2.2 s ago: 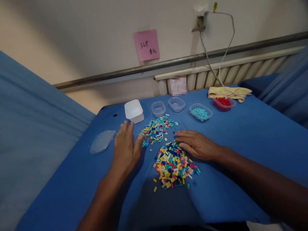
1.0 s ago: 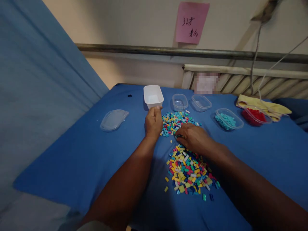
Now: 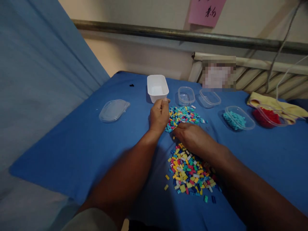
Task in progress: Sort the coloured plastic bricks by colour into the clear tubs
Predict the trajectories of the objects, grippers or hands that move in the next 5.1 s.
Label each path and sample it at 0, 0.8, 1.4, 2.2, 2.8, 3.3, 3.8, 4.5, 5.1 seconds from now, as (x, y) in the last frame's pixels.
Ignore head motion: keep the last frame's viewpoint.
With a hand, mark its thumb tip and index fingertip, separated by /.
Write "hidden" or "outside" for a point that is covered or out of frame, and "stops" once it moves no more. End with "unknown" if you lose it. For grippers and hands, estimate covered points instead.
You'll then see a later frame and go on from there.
clear tub of light blue bricks: (238, 119) (238, 119) (238, 119) (238, 119) (238, 119) (238, 119) (238, 119) (233, 116) (220, 123)
left hand: (165, 99)/(170, 102) (165, 97)/(169, 101) (183, 116)/(181, 108) (195, 126)/(190, 112) (204, 159)/(202, 144) (163, 132)/(162, 128) (163, 125)/(164, 123) (160, 118)/(160, 115) (165, 129)/(167, 124)
right hand: (179, 136)/(177, 139) (243, 114)/(240, 112) (195, 131)/(192, 119) (213, 136)/(204, 127) (211, 136)/(203, 133) (212, 138)/(205, 137) (212, 138)/(204, 137) (250, 123)/(245, 128) (232, 127)/(229, 130)

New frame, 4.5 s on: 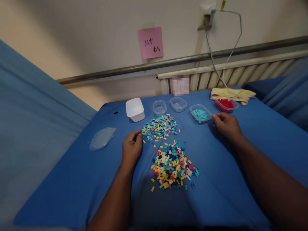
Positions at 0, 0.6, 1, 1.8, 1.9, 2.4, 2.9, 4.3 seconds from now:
clear tub of light blue bricks: (201, 114) (191, 123) (192, 125) (192, 125) (192, 125) (192, 125) (192, 125) (190, 123)
left hand: (141, 134)/(142, 131) (148, 143)/(150, 137) (150, 143)/(152, 141) (149, 147)/(154, 143) (150, 148)/(154, 141) (153, 146)/(154, 143) (153, 146)/(153, 145) (159, 130)/(162, 129)
right hand: (212, 116)/(212, 121) (198, 123)/(200, 126) (204, 121)/(204, 125) (202, 123)/(202, 126) (202, 123)/(202, 127) (202, 124)/(202, 127) (201, 124)/(202, 127) (201, 121)/(200, 125)

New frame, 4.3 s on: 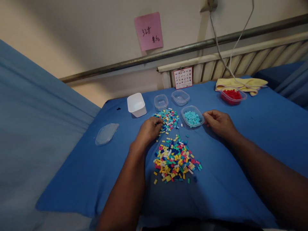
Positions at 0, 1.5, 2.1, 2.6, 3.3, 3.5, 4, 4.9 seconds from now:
left hand: (161, 124)/(164, 124) (165, 134)/(171, 129) (161, 132)/(163, 136) (169, 134)/(172, 131) (167, 133)/(169, 132) (168, 132)/(170, 131) (167, 132)/(168, 132) (174, 128)/(179, 126)

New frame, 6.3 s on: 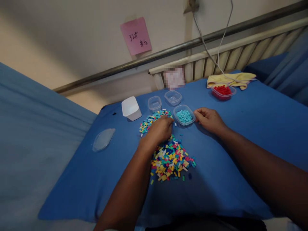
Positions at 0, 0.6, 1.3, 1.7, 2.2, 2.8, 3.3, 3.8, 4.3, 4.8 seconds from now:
left hand: (171, 124)/(175, 123) (171, 135)/(176, 134) (154, 138)/(157, 137) (150, 137)/(153, 136) (149, 140)/(153, 136) (151, 137)/(152, 137) (155, 134)/(155, 136) (180, 114)/(182, 112) (158, 130)/(161, 131) (166, 130)/(166, 126)

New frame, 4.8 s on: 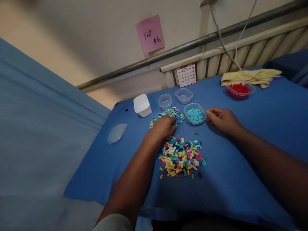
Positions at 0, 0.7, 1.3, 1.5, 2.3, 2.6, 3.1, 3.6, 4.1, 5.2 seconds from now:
left hand: (175, 126)/(175, 123) (178, 125)/(178, 123) (187, 109)/(187, 106) (172, 119)/(174, 119) (166, 125)/(173, 119) (170, 127)/(176, 125) (165, 121)/(172, 119) (171, 122)/(177, 121) (176, 127)/(180, 123) (175, 127)/(179, 126)

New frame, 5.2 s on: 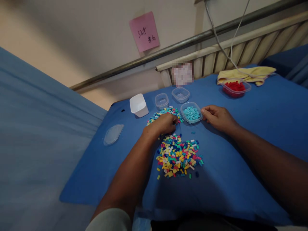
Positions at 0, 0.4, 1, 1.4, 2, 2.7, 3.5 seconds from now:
left hand: (171, 128)/(176, 126) (185, 108)/(189, 106) (173, 125)/(174, 126) (181, 122)/(184, 123) (185, 108)/(187, 105) (172, 123)/(175, 122) (176, 120)/(180, 118)
right hand: (201, 111)/(200, 114) (201, 111)/(200, 113) (201, 112)/(200, 114) (201, 112)/(200, 114) (201, 111)/(200, 114) (202, 109)/(201, 105) (201, 108)/(200, 106)

